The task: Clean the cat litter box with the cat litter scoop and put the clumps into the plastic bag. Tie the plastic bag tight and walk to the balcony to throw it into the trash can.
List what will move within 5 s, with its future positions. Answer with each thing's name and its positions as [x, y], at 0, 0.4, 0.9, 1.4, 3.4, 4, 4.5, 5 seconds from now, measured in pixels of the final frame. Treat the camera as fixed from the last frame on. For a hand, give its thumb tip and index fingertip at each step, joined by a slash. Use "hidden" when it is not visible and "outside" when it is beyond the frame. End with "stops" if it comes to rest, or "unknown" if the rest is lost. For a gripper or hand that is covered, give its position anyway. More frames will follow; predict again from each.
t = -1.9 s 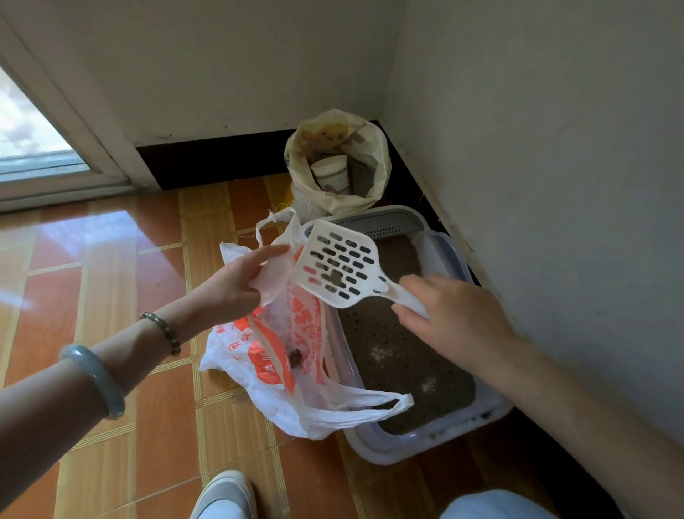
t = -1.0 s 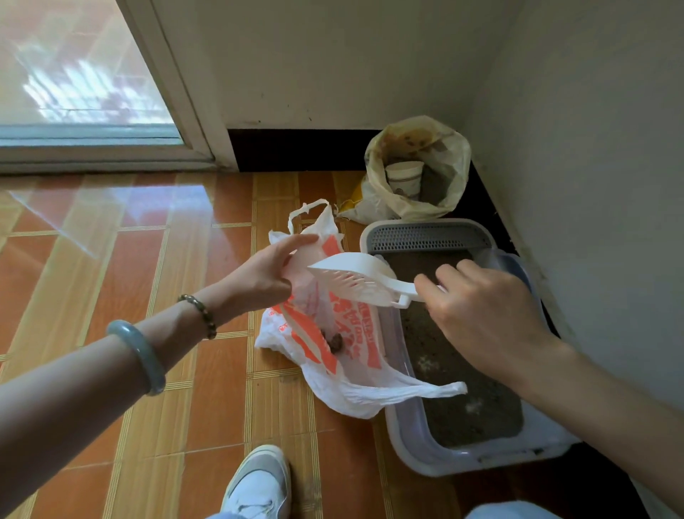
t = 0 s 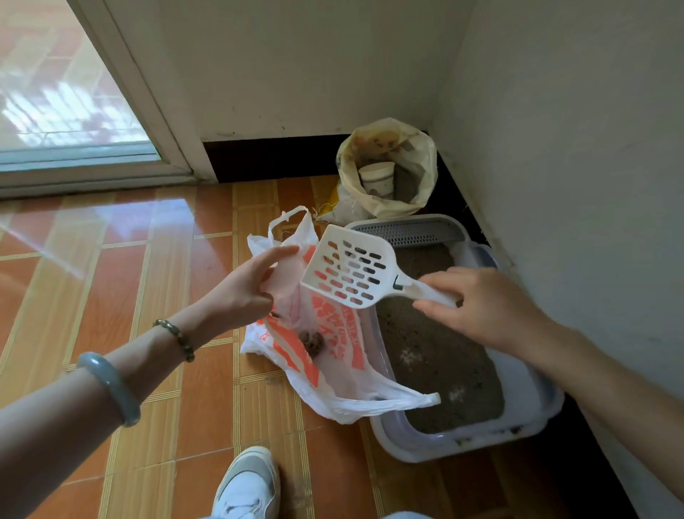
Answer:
white slotted litter scoop: [361, 272] [393, 317] [443, 504] [419, 517] hidden hidden hidden hidden
white plastic bag with red print: [312, 334] [303, 330] [294, 353] [291, 353] outside hidden hidden hidden
left hand: [277, 306]/[301, 256] [249, 317]/[288, 257] [233, 356]/[260, 286] [227, 363]/[254, 290] outside unknown
right hand: [416, 301]/[409, 284] [471, 352]/[456, 326] outside/[499, 499] outside/[460, 501] outside unknown

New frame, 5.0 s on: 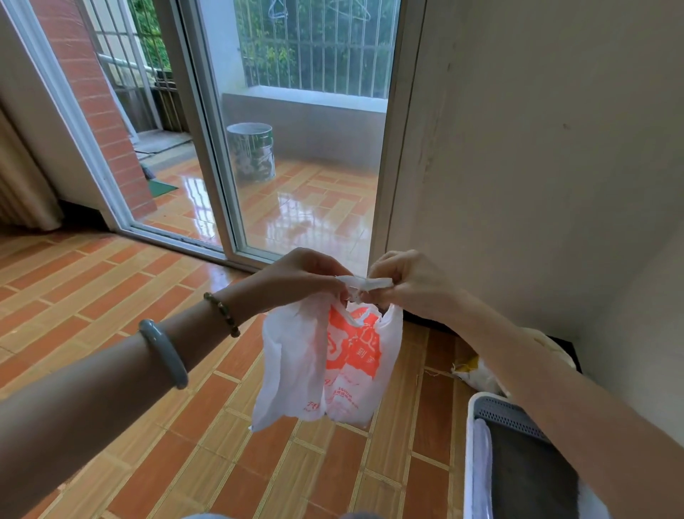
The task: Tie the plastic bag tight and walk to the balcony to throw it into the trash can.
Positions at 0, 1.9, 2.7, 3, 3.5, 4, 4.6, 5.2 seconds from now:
white plastic bag with red print: [329, 355] [333, 380] [332, 342] [316, 202] outside outside outside outside
left hand: [347, 283]/[355, 283] [288, 309]/[289, 296] [296, 275]/[300, 271] [242, 134]/[240, 139] outside outside outside outside
right hand: [358, 293]/[360, 292] [409, 290]/[414, 296] [305, 260]/[295, 260] [275, 119]/[273, 114] outside outside outside outside

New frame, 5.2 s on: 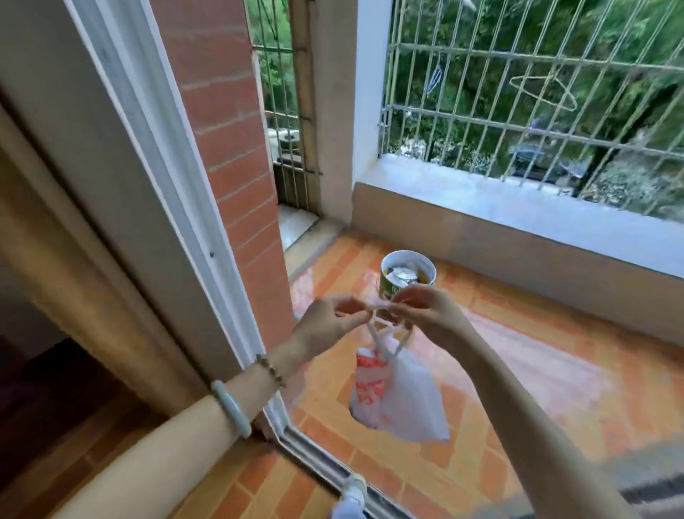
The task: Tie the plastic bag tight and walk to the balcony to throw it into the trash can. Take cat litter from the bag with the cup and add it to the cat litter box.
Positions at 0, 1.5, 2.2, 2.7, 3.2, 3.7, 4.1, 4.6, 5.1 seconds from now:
white plastic bag with red print: [398, 391] [430, 224] [417, 265] [419, 251] [419, 254] [419, 254] hidden hidden hidden
left hand: [371, 314]/[371, 314] [419, 209]/[421, 205] [411, 242]/[411, 244] [417, 228]/[416, 227] [441, 180]/[449, 169] [494, 189]/[518, 176] [493, 256]/[528, 253] [448, 350]/[476, 371] outside
right hand: [386, 308]/[391, 308] [430, 205]/[430, 204] [420, 245]/[419, 245] [428, 230]/[427, 228] [460, 174]/[462, 168] [511, 191]/[529, 181] [500, 261]/[531, 260] [437, 357]/[465, 378] outside

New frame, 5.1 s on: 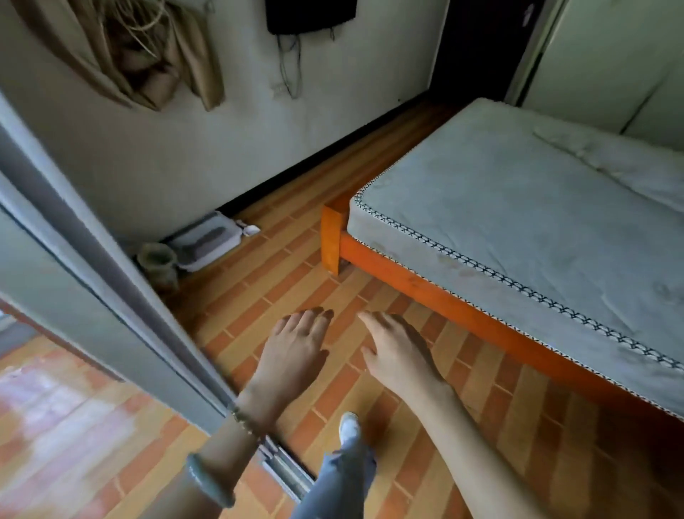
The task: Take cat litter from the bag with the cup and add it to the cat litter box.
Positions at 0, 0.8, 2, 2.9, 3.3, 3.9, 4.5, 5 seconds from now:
left hand: [321, 370]/[324, 321] [327, 200]/[322, 175] [195, 151]/[182, 140] [154, 210]/[139, 206] [166, 259]/[150, 259] [162, 267]/[151, 268] [163, 267]/[151, 267] [158, 263]/[145, 263]
right hand: [363, 342]/[358, 308] [353, 173]/[346, 161] [203, 122]/[191, 116] [151, 187]/[139, 186] [158, 239]/[149, 239] [161, 268]/[148, 263] [161, 271]/[153, 270] [165, 251]/[149, 247]

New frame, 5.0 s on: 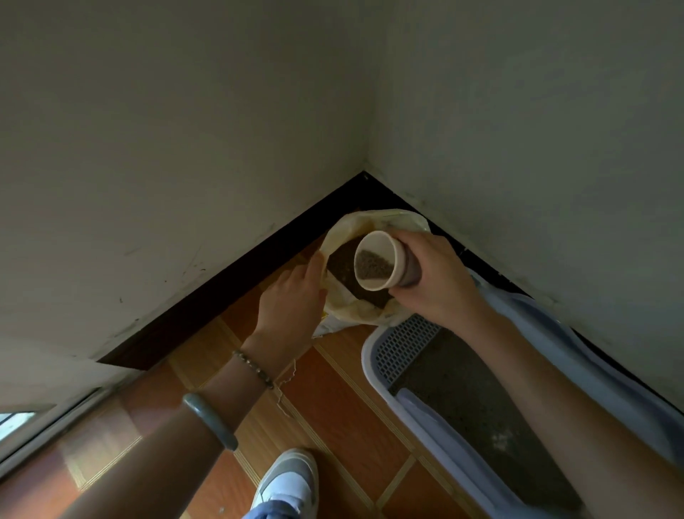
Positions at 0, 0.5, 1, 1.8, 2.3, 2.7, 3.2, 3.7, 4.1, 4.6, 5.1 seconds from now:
white paper cup: [386, 261] [399, 259] [359, 273] [351, 260] [408, 263] [558, 325] [588, 387] [606, 470] [608, 480] [652, 485] outside
left hand: [328, 279]/[321, 241] [329, 278]/[326, 243] [324, 280]/[329, 247] [326, 279]/[324, 240] [337, 280]/[326, 234] [357, 282]/[336, 234] [462, 414]/[472, 386] [471, 453]/[469, 442] [471, 460]/[469, 450] [456, 454]/[471, 443] [457, 455]/[469, 446]
right hand: [385, 293]/[388, 233] [398, 289]/[408, 236] [365, 276]/[367, 255] [342, 272]/[353, 247] [397, 286]/[416, 240] [536, 357]/[568, 292] [572, 424]/[594, 359] [607, 508]/[608, 433] outside/[611, 451] outside/[659, 455] outside

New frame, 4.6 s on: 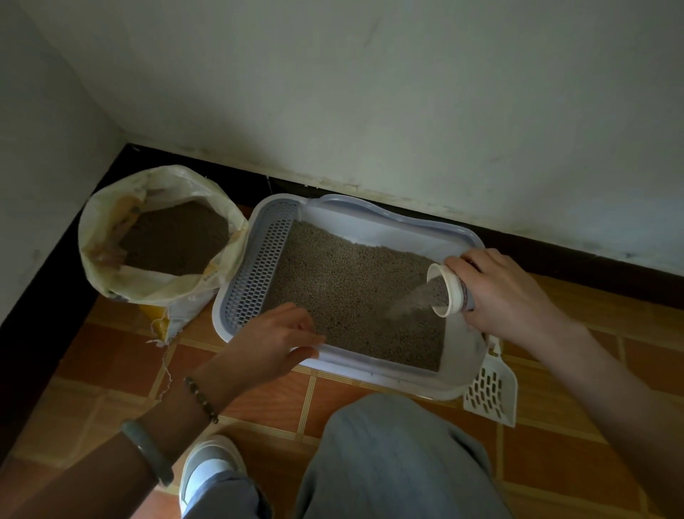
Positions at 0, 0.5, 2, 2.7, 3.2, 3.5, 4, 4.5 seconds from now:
white paper cup: [451, 290] [479, 277] [453, 249] [246, 245] [179, 261] [174, 240] [180, 253] [166, 251]
left hand: [316, 357]/[323, 341] [315, 357]/[323, 344] [316, 361]/[321, 348] [116, 283]/[116, 260] [126, 282]/[109, 256] [125, 283]/[112, 255] [124, 289]/[110, 259] [122, 288]/[107, 255]
right hand: [465, 317]/[447, 267] [500, 308]/[488, 255] [473, 282]/[458, 226] [283, 265]/[234, 211] [220, 265]/[156, 228] [200, 255]/[165, 215] [186, 252]/[178, 231] [158, 274]/[170, 245]

